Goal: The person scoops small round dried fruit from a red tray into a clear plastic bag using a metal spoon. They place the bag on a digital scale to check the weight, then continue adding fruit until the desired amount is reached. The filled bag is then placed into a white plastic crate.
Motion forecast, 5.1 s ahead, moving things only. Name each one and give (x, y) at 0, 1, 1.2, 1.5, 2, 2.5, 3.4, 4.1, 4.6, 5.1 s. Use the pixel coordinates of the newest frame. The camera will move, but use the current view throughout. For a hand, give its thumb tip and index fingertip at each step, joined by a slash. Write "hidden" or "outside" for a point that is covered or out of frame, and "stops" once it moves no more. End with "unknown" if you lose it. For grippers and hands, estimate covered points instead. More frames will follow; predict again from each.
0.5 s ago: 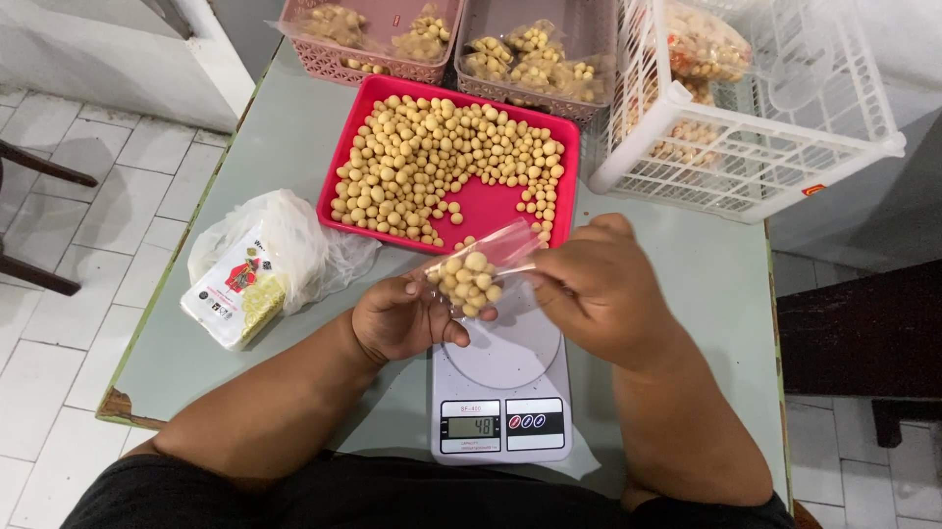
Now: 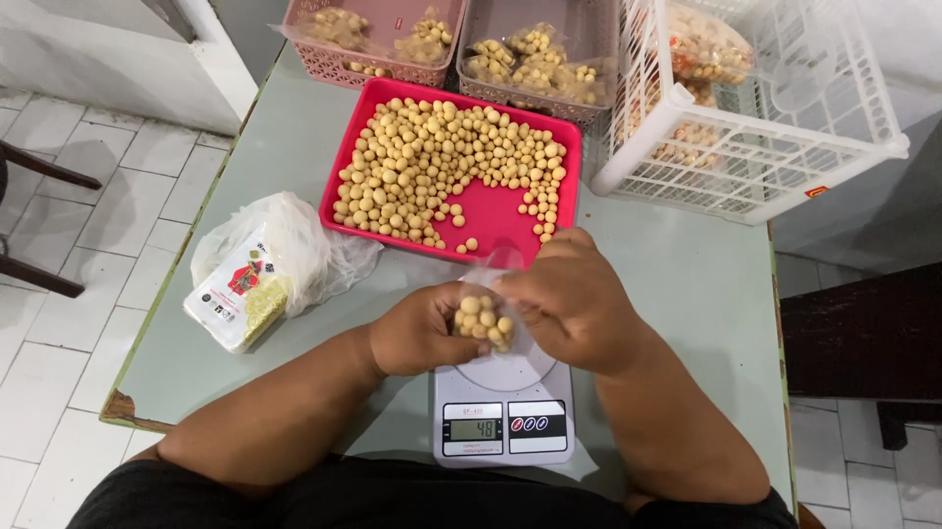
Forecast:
small clear plastic bag of round dried fruit: (483, 314) (401, 217) (415, 222) (453, 263) (466, 286) (440, 248) (445, 246) (465, 274) (444, 257) (438, 253)
metal spoon: hidden (493, 233) (505, 223) (549, 206) (548, 228) (571, 172) (547, 205) (548, 218) (612, 167) (555, 201)
left hand: (493, 353)/(507, 306) (422, 246)/(409, 209) (426, 254)/(419, 219) (456, 286)/(461, 271) (469, 304)/(477, 285) (450, 272)/(447, 240) (446, 271)/(451, 255) (472, 300)/(477, 270) (459, 289)/(457, 250) (445, 261)/(441, 230)
right hand: (518, 294)/(493, 291) (522, 221)/(514, 209) (556, 202)/(546, 194) (611, 182)/(603, 174) (600, 216)/(591, 205) (647, 175)/(643, 166) (600, 185)/(591, 177) (613, 195)/(606, 187) (708, 191)/(703, 176) (622, 175)/(633, 164)

